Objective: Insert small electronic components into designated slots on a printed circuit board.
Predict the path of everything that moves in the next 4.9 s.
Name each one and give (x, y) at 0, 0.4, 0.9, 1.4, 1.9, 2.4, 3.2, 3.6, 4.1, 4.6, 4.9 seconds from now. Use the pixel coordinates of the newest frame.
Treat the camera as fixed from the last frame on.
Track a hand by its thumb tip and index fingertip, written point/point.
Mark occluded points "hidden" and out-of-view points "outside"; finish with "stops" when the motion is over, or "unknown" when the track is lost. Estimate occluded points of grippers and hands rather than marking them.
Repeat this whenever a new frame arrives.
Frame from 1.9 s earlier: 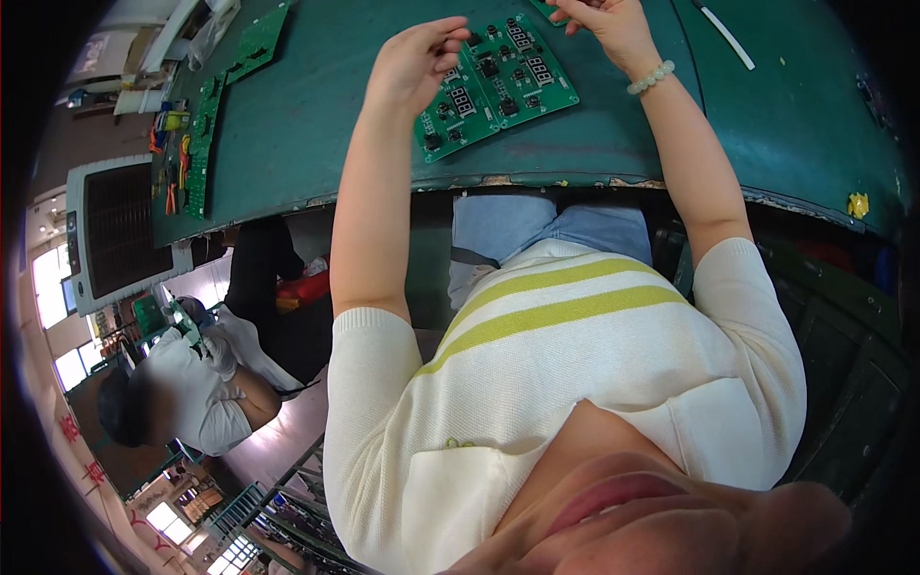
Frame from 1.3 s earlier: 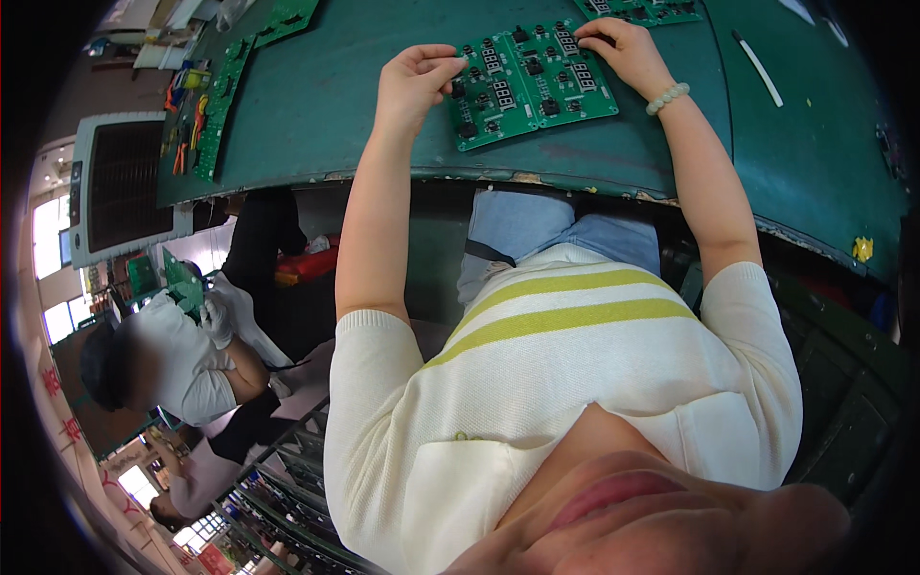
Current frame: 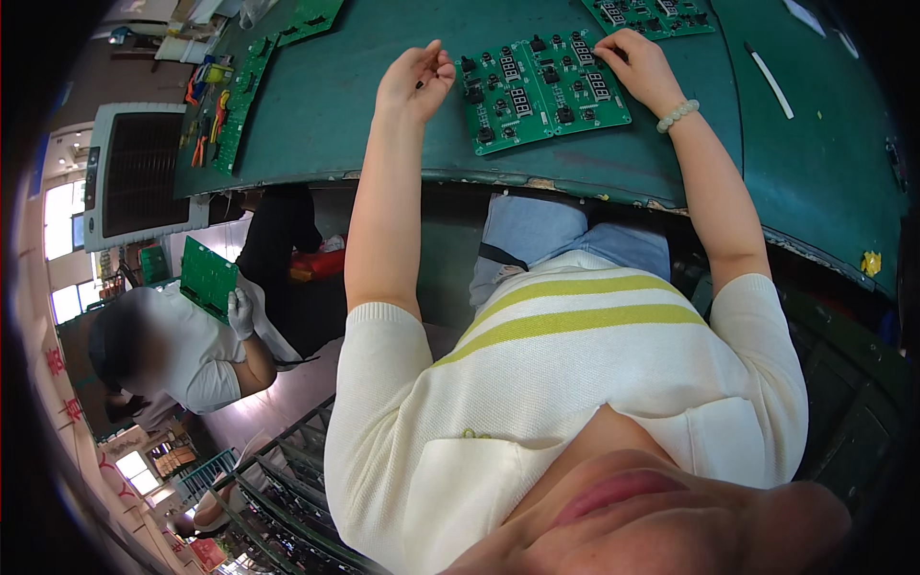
left hand: (445, 48)/(448, 48) (556, 63)/(554, 61) (458, 25)/(500, 49) (477, 56)/(479, 53) (529, 87)/(525, 82) (533, 107)/(533, 104) (521, 104)/(525, 98) (505, 111)/(506, 106) (495, 107)/(497, 99) (500, 114)/(503, 107) (537, 107)/(532, 105)
right hand: (603, 53)/(604, 48) (590, 58)/(583, 42) (606, 43)/(591, 28) (555, 45)/(549, 38) (541, 61)/(536, 52) (541, 67)/(544, 59) (539, 66)/(545, 61) (530, 71)/(534, 66) (534, 63)/(540, 56) (535, 47)/(541, 43) outside

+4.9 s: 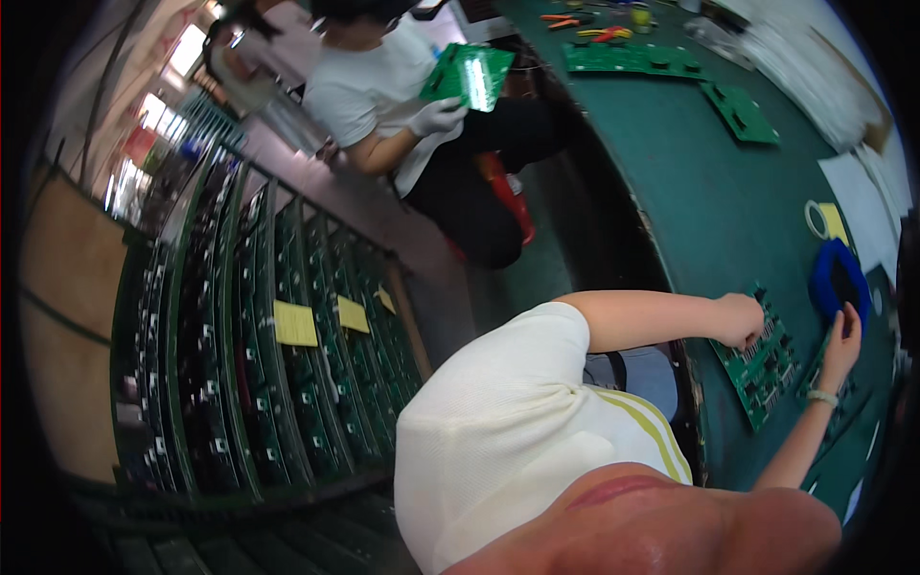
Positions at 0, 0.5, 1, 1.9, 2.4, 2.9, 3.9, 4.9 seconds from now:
handful of small black components: hidden hidden hidden (803, 280) (782, 297) (756, 262) (741, 281) (725, 274)
left hand: (741, 351)/(741, 346) (758, 310)/(757, 297) (767, 309)/(753, 310) (798, 254)/(804, 267) (777, 275)/(786, 282) (766, 246)/(768, 253) (759, 266)/(760, 267) (748, 266)/(753, 267)
right hand: (843, 314)/(849, 304) (830, 265)/(833, 268) (846, 277)/(844, 280) (832, 255)/(825, 239) (836, 277)/(827, 262) (822, 348)/(819, 336) (812, 378)/(812, 367) (797, 366)/(800, 363)

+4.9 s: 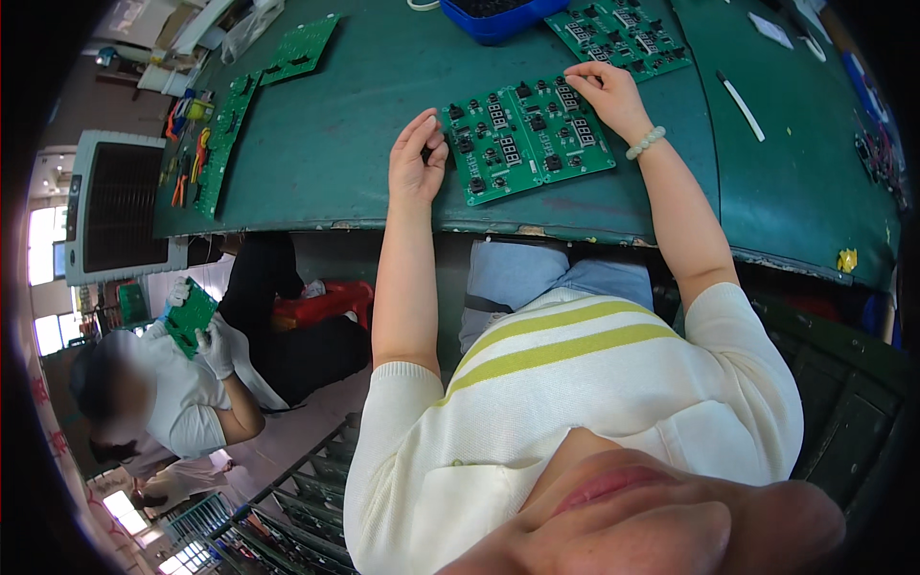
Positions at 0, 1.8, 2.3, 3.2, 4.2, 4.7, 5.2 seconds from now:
handful of small black components: (427, 151) (408, 123) (428, 124) hidden (447, 84) (459, 92) (468, 98)
left hand: (428, 120)/(434, 111) (413, 96)/(432, 94) (437, 90)/(444, 90) (499, 93)/(494, 92) (455, 64)/(472, 62) (470, 59)/(481, 65) (475, 66)/(489, 72)
right hand: (573, 81)/(573, 75) (595, 58)/(584, 60) (589, 57)/(584, 55) (564, 77)/(564, 75) (594, 58)/(580, 57) (589, 60)/(576, 59) (574, 91)/(573, 88)

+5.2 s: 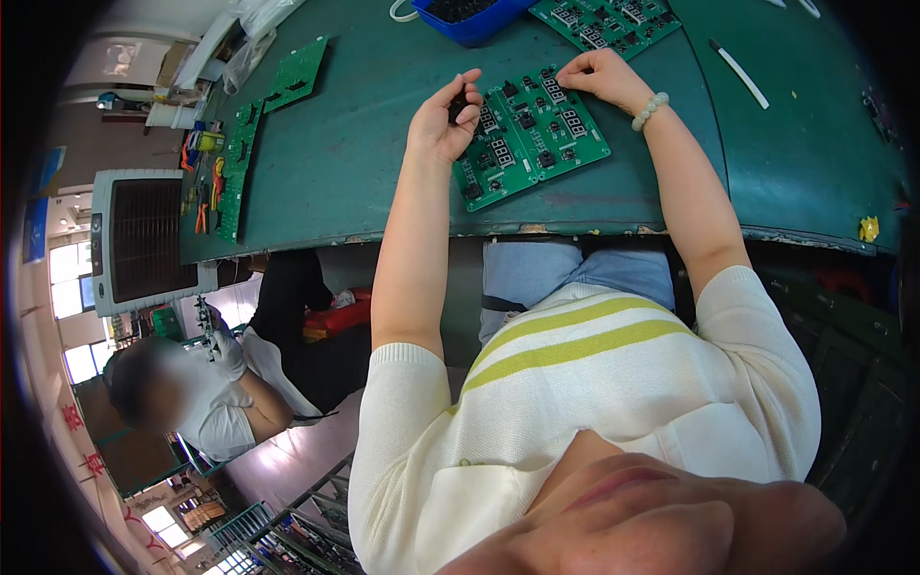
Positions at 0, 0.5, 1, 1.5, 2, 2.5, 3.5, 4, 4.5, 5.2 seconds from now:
handful of small black components: (457, 105) (507, 91) (510, 89) (490, 91) (469, 95) (448, 99) hidden hidden hidden hidden
left hand: (459, 73)/(474, 76) (517, 70)/(523, 70) (519, 67)/(522, 70) (525, 92)/(518, 87) (523, 95)/(516, 91) (451, 72)/(464, 73) (464, 110)/(455, 114) (466, 114)/(459, 112) (457, 120)/(457, 111) (421, 95)/(426, 91)
right hand: (564, 83)/(563, 79) (570, 87)/(570, 83) (568, 80)/(569, 79) (578, 50)/(562, 50) (578, 47)/(561, 51) (575, 53)/(563, 53) (538, 107)/(544, 103) (544, 108)/(550, 108) (547, 112)/(552, 110) (540, 82)/(539, 82)

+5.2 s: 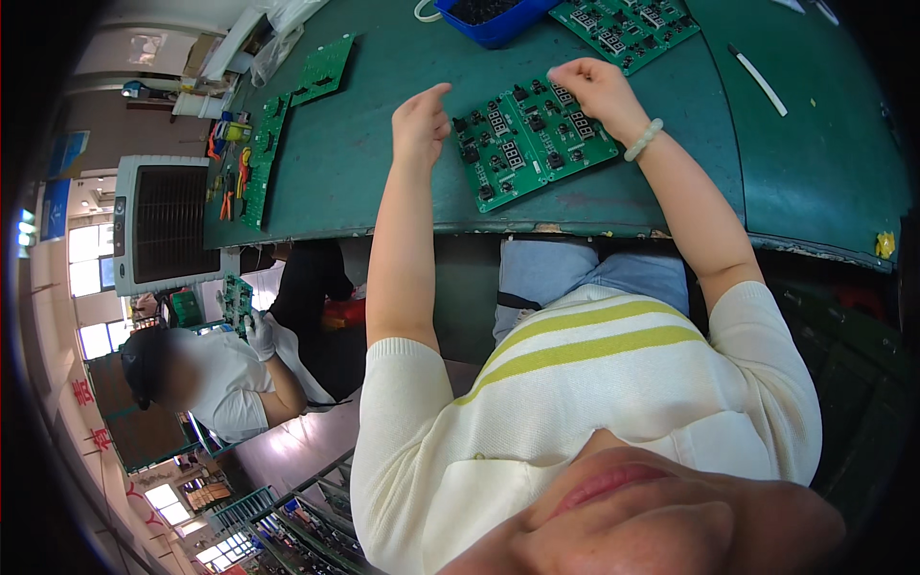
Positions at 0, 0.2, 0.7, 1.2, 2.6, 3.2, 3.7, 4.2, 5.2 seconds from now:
handful of small black components: hidden (431, 129) (436, 127) hidden hidden hidden (432, 143) (450, 144) hidden
left hand: (444, 93)/(449, 89) (434, 101)/(445, 95) (430, 93)/(442, 90) (486, 92)/(485, 95) (514, 114)/(503, 111) (461, 82)/(481, 83) (433, 105)/(447, 104) (468, 114)/(470, 116) (495, 136)/(494, 133)
right hand: (559, 83)/(558, 83) (596, 60)/(584, 54) (590, 53)/(576, 55) (566, 102)/(572, 96) (559, 115)/(563, 111) (591, 55)/(577, 53) (587, 54)/(572, 60) (573, 57)/(567, 66) (566, 75)/(558, 73)

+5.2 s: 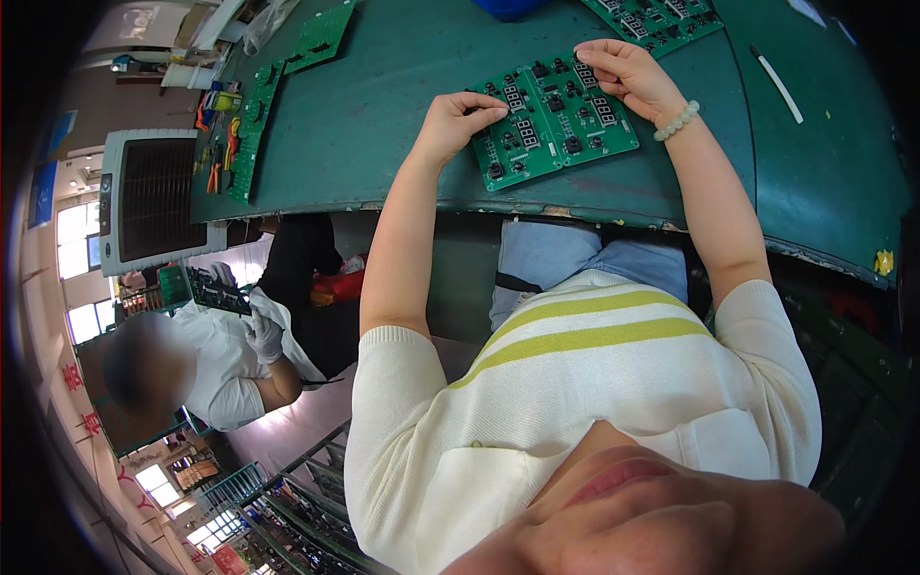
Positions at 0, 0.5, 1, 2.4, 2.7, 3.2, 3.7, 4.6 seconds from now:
left hand: (505, 112)/(504, 109) (509, 114)/(508, 107) (523, 106)/(511, 96) (461, 88)/(472, 89) (460, 107)/(453, 107) (468, 121)/(475, 117) (501, 144)/(498, 145) (526, 188)/(526, 177)
right hand: (586, 56)/(577, 53) (543, 86)/(548, 84) (545, 89)/(547, 85) (587, 31)/(571, 28) (616, 45)/(600, 41) (615, 69)/(606, 69) (587, 130)/(587, 117) (592, 133)/(591, 125)

